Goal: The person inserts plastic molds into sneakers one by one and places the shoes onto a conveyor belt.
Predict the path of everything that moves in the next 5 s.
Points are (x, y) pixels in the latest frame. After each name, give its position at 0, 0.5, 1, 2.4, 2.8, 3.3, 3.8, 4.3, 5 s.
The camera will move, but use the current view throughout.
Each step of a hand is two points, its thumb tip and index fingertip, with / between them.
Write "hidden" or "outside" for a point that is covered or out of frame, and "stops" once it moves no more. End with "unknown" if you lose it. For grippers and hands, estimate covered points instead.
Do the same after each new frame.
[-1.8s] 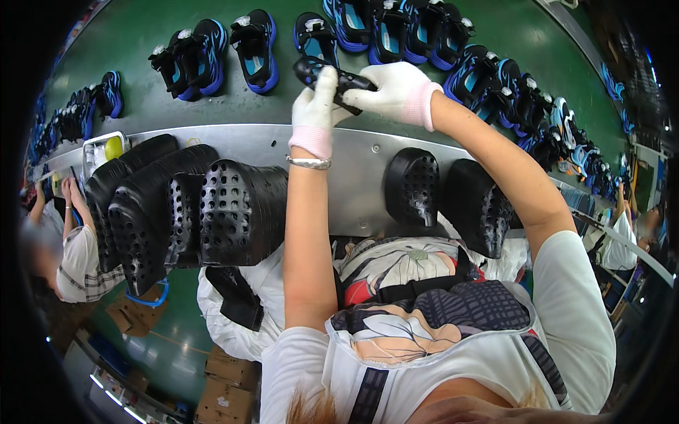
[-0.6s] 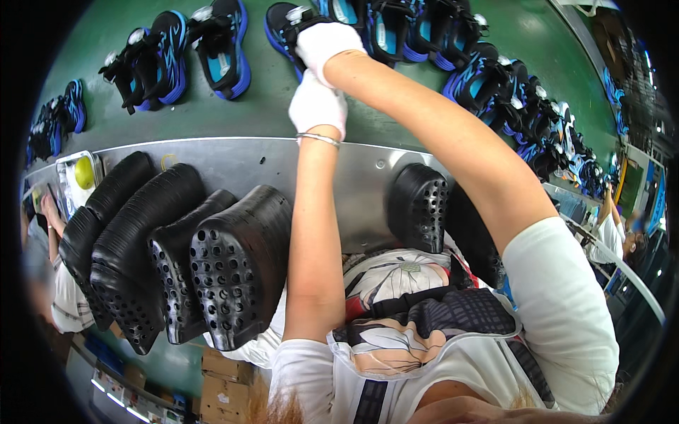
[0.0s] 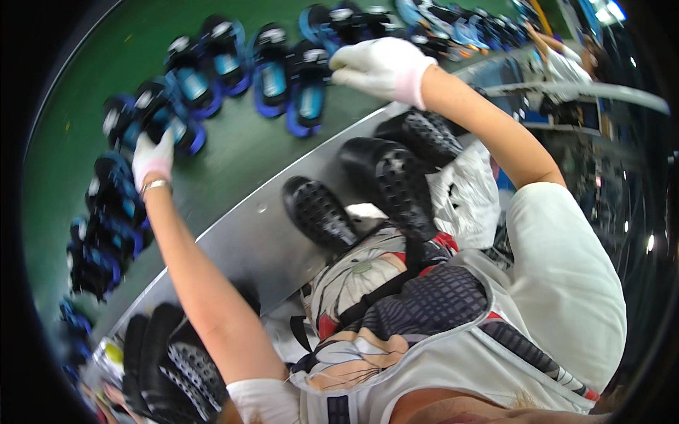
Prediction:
black perforated plastic mold: hidden (465, 107) (469, 109) (135, 197) hidden hidden hidden hidden hidden
black perforated plastic mold: hidden hidden hidden hidden hidden hidden hidden (482, 110) (500, 109)
black and blue sneaker: (170, 114) (126, 196) (106, 228) stops
black and blue sneaker: (192, 76) (192, 76) (192, 76) (152, 147) (152, 149) (147, 166) (131, 160) (114, 208) (114, 208)
left hand: (169, 127)/(150, 134) (158, 176)/(143, 182) (204, 203)/(188, 201) (170, 195)/(158, 191) (166, 185)/(161, 190) (168, 185)/(167, 186) (144, 187)/(136, 187) (176, 218)/(164, 211) (211, 200)/(199, 193)
right hand: (340, 77)/(342, 68) (476, 130)/(477, 109) (477, 129)/(475, 109) (143, 193)/(154, 169) (147, 184)/(139, 179) (122, 181)/(126, 175) (139, 190)/(141, 173) (497, 129)/(495, 123) (509, 133)/(510, 122)

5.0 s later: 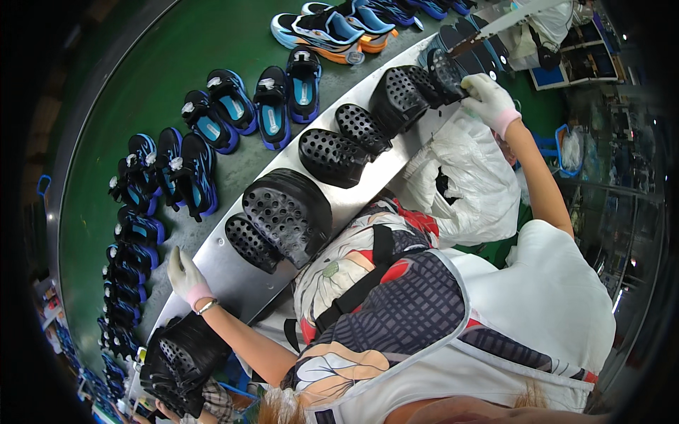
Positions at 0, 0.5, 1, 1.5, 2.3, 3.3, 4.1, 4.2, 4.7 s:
black perforated plastic mold: (446, 74) (158, 259) (141, 270) (131, 260) hidden hidden hidden hidden hidden
black and blue sneaker: (140, 226) (140, 226) (140, 226) (129, 245) (129, 248) (126, 268) stops
black and blue sneaker: (129, 185) (129, 185) (129, 185) (129, 185) hidden (111, 215) (110, 226) stops
black and blue sneaker: (144, 164) (144, 164) (144, 164) (144, 164) hidden (125, 191) (124, 199) stops
black and blue sneaker: (210, 121) (210, 121) (210, 121) (210, 121) (210, 121) (210, 121) (210, 121) (210, 121) (232, 93)
black and blue sneaker: (231, 101) (231, 101) (231, 101) (231, 101) (231, 101) (231, 101) (231, 101) (231, 101) (244, 67)
black and blue sneaker: (273, 106) (273, 106) hidden hidden hidden (254, 131) (302, 47) (276, 69) (276, 69)
black and blue sneaker: (303, 83) (303, 83) hidden hidden hidden (275, 90) (315, 18) hidden hidden
left hand: (180, 251)/(174, 246) (138, 260)/(154, 226) (129, 270)/(137, 260) (150, 252)/(142, 253) (151, 249)/(153, 248) (145, 216)/(135, 215) (142, 225)/(134, 223) (144, 222)/(136, 222) (146, 219)/(137, 222)
right hand: (468, 100)/(465, 86) (181, 245)/(160, 238) (146, 278)/(156, 256) (130, 261)/(138, 243) (128, 247)/(123, 242) (257, 127)/(271, 117) (316, 19)/(311, 5) (246, 56)/(245, 45) (234, 83)/(249, 72)

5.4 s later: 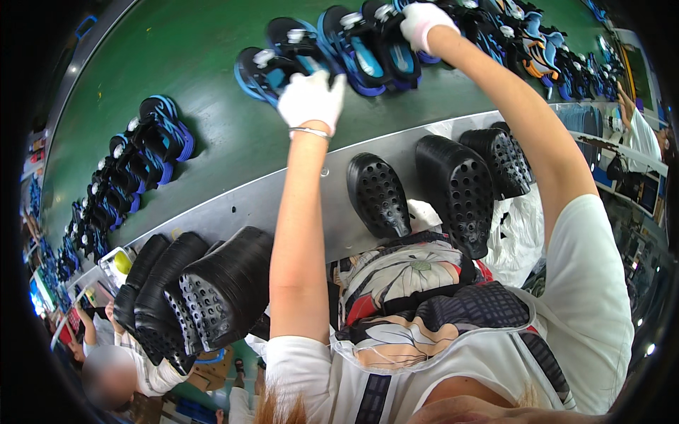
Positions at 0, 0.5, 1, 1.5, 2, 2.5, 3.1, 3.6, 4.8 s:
black perforated plastic mold: hidden (558, 146) (543, 140) (548, 145) (326, 179) (263, 117) hidden hidden hidden
black and blue sneaker: (265, 76) (263, 88) (249, 95) (249, 95) (249, 95) (242, 98) (249, 71) (231, 96) (171, 147)
black and blue sneaker: (302, 49) (291, 63) (267, 60) stops
black and blue sneaker: (422, 32) (396, 22) stops
black and blue sneaker: (458, 21) (442, 31) stops
left hand: (343, 78)/(322, 76) (318, 98)/(304, 78) (299, 160)/(290, 143) (387, 136)/(367, 103) (273, 151)/(284, 121) (272, 137)/(263, 131) (307, 101)/(301, 93) (283, 118)/(277, 119) (271, 173)/(261, 162)
right hand: (405, 30)/(410, 25) (563, 110)/(558, 106) (543, 164)/(548, 141) (552, 173)/(558, 136) (361, 201)/(370, 168) (279, 118)/(302, 96) (259, 82)/(270, 65) (239, 107)/(245, 100) (556, 169)/(555, 157)

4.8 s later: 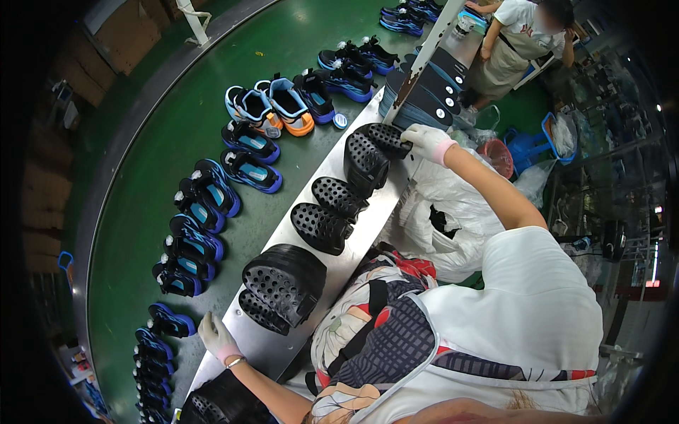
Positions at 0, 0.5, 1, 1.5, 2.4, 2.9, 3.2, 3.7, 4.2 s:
black perforated plastic mold: (388, 140) (258, 201) (196, 316) (183, 299) hidden hidden hidden hidden hidden
black perforated plastic mold: hidden hidden hidden hidden hidden hidden hidden (360, 160) (372, 149)
black and blue sneaker: (178, 279) (178, 279) (178, 279) (173, 282) (172, 277) (168, 282) (174, 310) (166, 324) (166, 324)
left hand: (214, 318)/(208, 314) (200, 289)/(196, 267) (190, 317)/(189, 303) (193, 304)/(192, 301) (193, 282)/(194, 284) (192, 286)/(193, 288) (184, 314)/(175, 314) (313, 348)/(323, 352) (303, 311)/(306, 316)
right hand: (415, 146)/(404, 139) (303, 207)/(286, 192) (214, 323)/(214, 299) (192, 304)/(203, 286) (176, 291)/(178, 281) (172, 289)/(171, 284) (177, 260)/(180, 250) (352, 151)/(352, 149) (400, 165)/(382, 142)

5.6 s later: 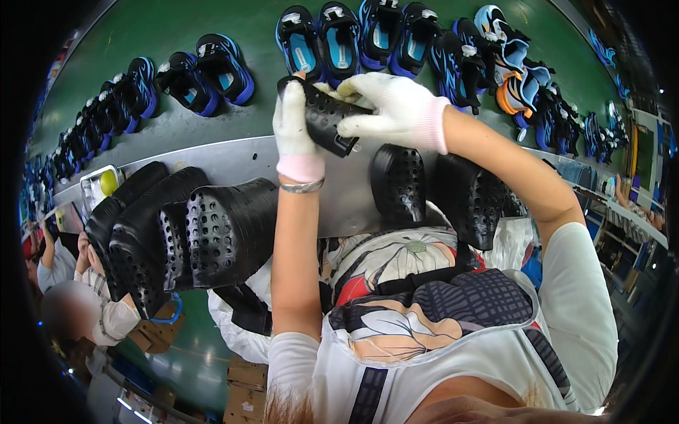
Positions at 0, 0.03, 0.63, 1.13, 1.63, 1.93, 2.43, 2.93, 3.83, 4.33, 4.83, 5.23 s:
black perforated plastic mold: (327, 117) (325, 113) (306, 51) hidden hidden hidden hidden hidden hidden hidden hidden hidden
black perforated plastic mold: hidden hidden hidden hidden hidden hidden (551, 186) (546, 181) (445, 119) (332, 108) (314, 58) (291, 52)
black and blue sneaker: (299, 43) (299, 43) (289, 40) (282, 44) (278, 49) (239, 65) (214, 73) stops
black and blue sneaker: (339, 41) (339, 41) (339, 41) (339, 41) (339, 41) (339, 41) (339, 41) (339, 41) (339, 41) (339, 41) (276, 44) (278, 46)
left hand: (288, 82)/(306, 73) (287, 80)/(301, 73) (316, 79)/(310, 72) (314, 75)/(306, 82) (310, 79)/(306, 80) (268, 80)/(254, 73) (305, 122)/(298, 110) (344, 121)/(337, 113) (424, 113)/(440, 98) (320, 102)/(330, 95) (289, 79)/(276, 67) (312, 77)/(302, 70)
right hand: (345, 131)/(348, 99) (340, 127)/(347, 98) (313, 51)/(334, 42) (298, 61)/(299, 57) (288, 53)/(282, 47) (379, 59)/(382, 55) (556, 203)/(556, 198) (546, 203)/(546, 196) (476, 165)/(466, 129) (354, 134)/(385, 118) (326, 68)/(351, 71) (302, 53)/(328, 46)

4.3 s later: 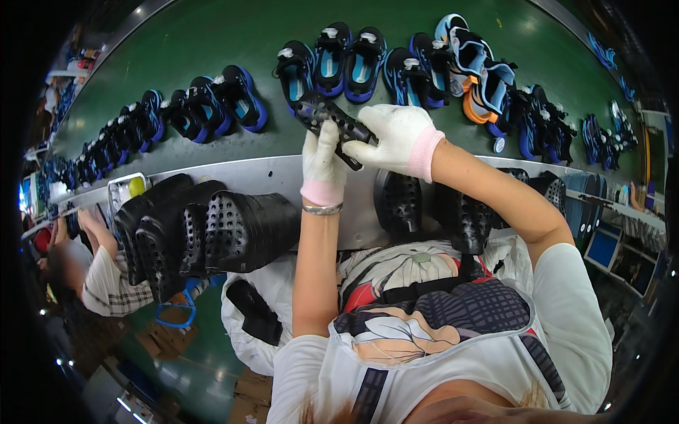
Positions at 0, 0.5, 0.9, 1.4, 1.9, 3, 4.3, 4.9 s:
black perforated plastic mold: (334, 127) (322, 86) (305, 81) hidden hidden hidden hidden hidden
black perforated plastic mold: hidden hidden hidden hidden hidden hidden (430, 161) (354, 93)
black and blue sneaker: (296, 74) (291, 74) (292, 75) (289, 78) (275, 77) (247, 86) stops
black and blue sneaker: (332, 59) (332, 59) (332, 59) (332, 59) (332, 59) (339, 84) (378, 91) (330, 78)
left hand: (324, 122)/(334, 117) (304, 105)/(293, 94) (324, 104)/(316, 98) (320, 106)/(316, 109) (295, 96)/(284, 94) (358, 109)/(343, 102) (398, 111)/(422, 115) (356, 123)/(344, 105)
right hand: (352, 148)/(380, 135) (332, 94)/(354, 97) (314, 82)/(336, 76) (297, 91)/(301, 84) (296, 75)/(309, 70) (556, 161)/(554, 156) (460, 190)/(451, 143) (369, 104)/(384, 95)

